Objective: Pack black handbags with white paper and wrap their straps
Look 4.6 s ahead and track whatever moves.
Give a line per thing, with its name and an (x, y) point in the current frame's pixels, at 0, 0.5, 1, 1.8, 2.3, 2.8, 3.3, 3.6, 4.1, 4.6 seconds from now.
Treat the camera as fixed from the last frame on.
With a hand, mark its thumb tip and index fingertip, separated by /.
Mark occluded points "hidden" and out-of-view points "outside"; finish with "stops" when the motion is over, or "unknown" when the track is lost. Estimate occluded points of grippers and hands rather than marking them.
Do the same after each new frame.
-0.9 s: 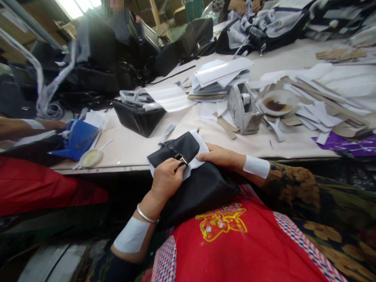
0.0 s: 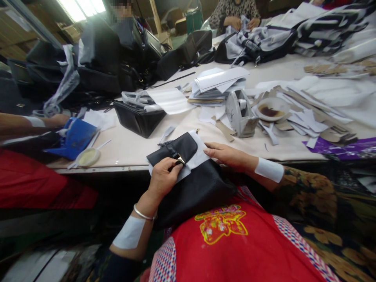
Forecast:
black handbag with gold buckle: (189, 179) (188, 179) (187, 180) (189, 181) (187, 183) (184, 184) (180, 185) stops
white tissue paper sheet: (193, 158) (190, 158) (189, 158) (190, 155) (181, 162) (172, 167) (179, 166) (166, 169) (162, 163) (170, 165)
left hand: (181, 165)/(183, 168) (175, 162)/(175, 164) (169, 158)/(169, 159) (178, 163)/(174, 148) (171, 157)/(171, 164) (166, 154)/(169, 162) (178, 174)/(178, 160) (158, 150)/(164, 151) (142, 135)/(151, 139) (170, 159)/(160, 140)
right hand: (202, 151)/(197, 148) (206, 149)/(202, 135) (204, 152)/(200, 136) (193, 142)/(191, 144) (191, 158)/(184, 157) (186, 155)/(182, 156) (186, 154)/(183, 157) (185, 153)/(181, 157) (184, 154)/(179, 157) (179, 141)/(182, 144)

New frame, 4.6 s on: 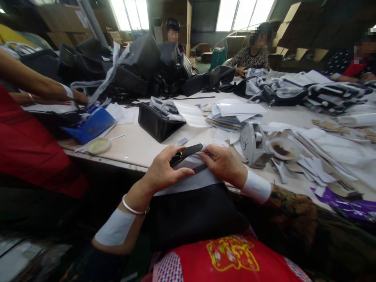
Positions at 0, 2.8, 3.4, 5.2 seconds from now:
black handbag with gold buckle: (195, 199) (194, 171) (190, 171) (188, 200)
white tissue paper sheet: (189, 175) (191, 154) (192, 154) (178, 173)
left hand: (193, 170)/(186, 149) (176, 161)/(182, 153) (176, 159)/(183, 152) (183, 147)/(179, 154)
right hand: (202, 155)/(203, 158) (223, 129)/(218, 127) unknown

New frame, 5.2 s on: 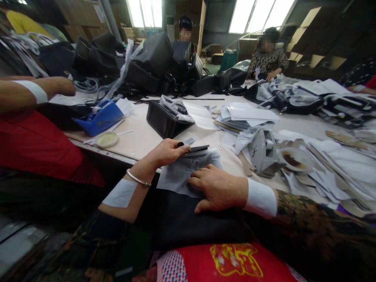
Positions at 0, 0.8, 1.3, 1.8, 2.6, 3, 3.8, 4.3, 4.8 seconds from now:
black handbag with gold buckle: (195, 204) (197, 205) (198, 204) (197, 200) (198, 198) (197, 198) (194, 197) stops
white tissue paper sheet: (185, 174) (185, 181) (192, 181) (191, 179) (195, 184) (196, 179) (191, 174) (195, 173) (196, 172)
left hand: (193, 148)/(188, 155) (193, 150)/(188, 158) (191, 144)/(189, 151) (186, 138)/(182, 148) (171, 153)/(158, 143) (170, 158)/(166, 162) (172, 147)/(175, 141) (186, 164)/(189, 160) (186, 164)/(189, 157)
right hand: (195, 213)/(192, 189) (195, 197)/(195, 194) (198, 159)/(198, 161) (194, 153)/(195, 153) (197, 153)/(197, 154) (197, 146)/(197, 147) (192, 157)/(194, 158) (213, 158)/(211, 154) (211, 157)/(209, 150)

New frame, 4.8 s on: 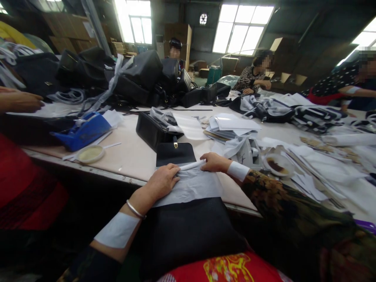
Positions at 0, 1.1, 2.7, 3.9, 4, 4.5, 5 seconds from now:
black handbag with gold buckle: (189, 208) (186, 208) (187, 213) (191, 216) stops
white tissue paper sheet: (189, 184) (187, 185) (186, 199) (180, 205) (180, 205) (182, 203) (183, 204)
left hand: (178, 177)/(181, 170) (177, 176)/(184, 169) (175, 206)/(178, 198) (175, 225)/(180, 217) (175, 225)/(179, 217) (169, 219)/(172, 215) (173, 206)/(172, 203)
right hand: (203, 167)/(201, 160) (193, 162)/(191, 161) (190, 183)/(184, 185) (184, 201)/(181, 189) (183, 198)/(182, 189) (189, 191)/(189, 193) (192, 191)/(191, 194)

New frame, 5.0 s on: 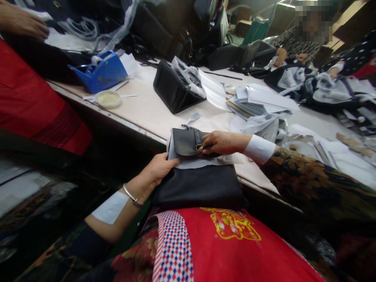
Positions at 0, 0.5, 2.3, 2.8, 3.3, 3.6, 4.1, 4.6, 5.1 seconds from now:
white tissue paper sheet: (193, 161) (192, 163) (211, 160) (215, 158) stops
left hand: (184, 160)/(182, 159) (180, 163)/(180, 160) (201, 150)/(198, 152) (203, 152)/(200, 153) (202, 160)/(202, 160) (201, 160)/(201, 159) (203, 155)/(202, 154) (201, 153)/(200, 153) (203, 161)/(203, 161)

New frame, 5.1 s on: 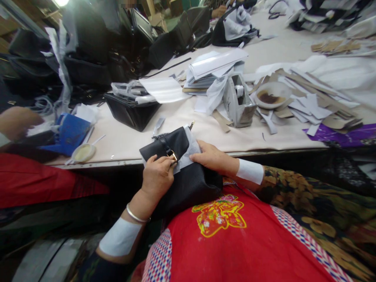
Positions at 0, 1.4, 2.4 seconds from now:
black handbag with gold buckle: (180, 172) (177, 174) (174, 186)
white tissue paper sheet: (186, 155) (179, 156) (173, 172)
left hand: (174, 163)/(176, 162) (148, 157)/(140, 152) (150, 177)/(155, 171)
right hand: (192, 157)/(188, 149) (189, 145)/(189, 149) (187, 161)/(184, 151)

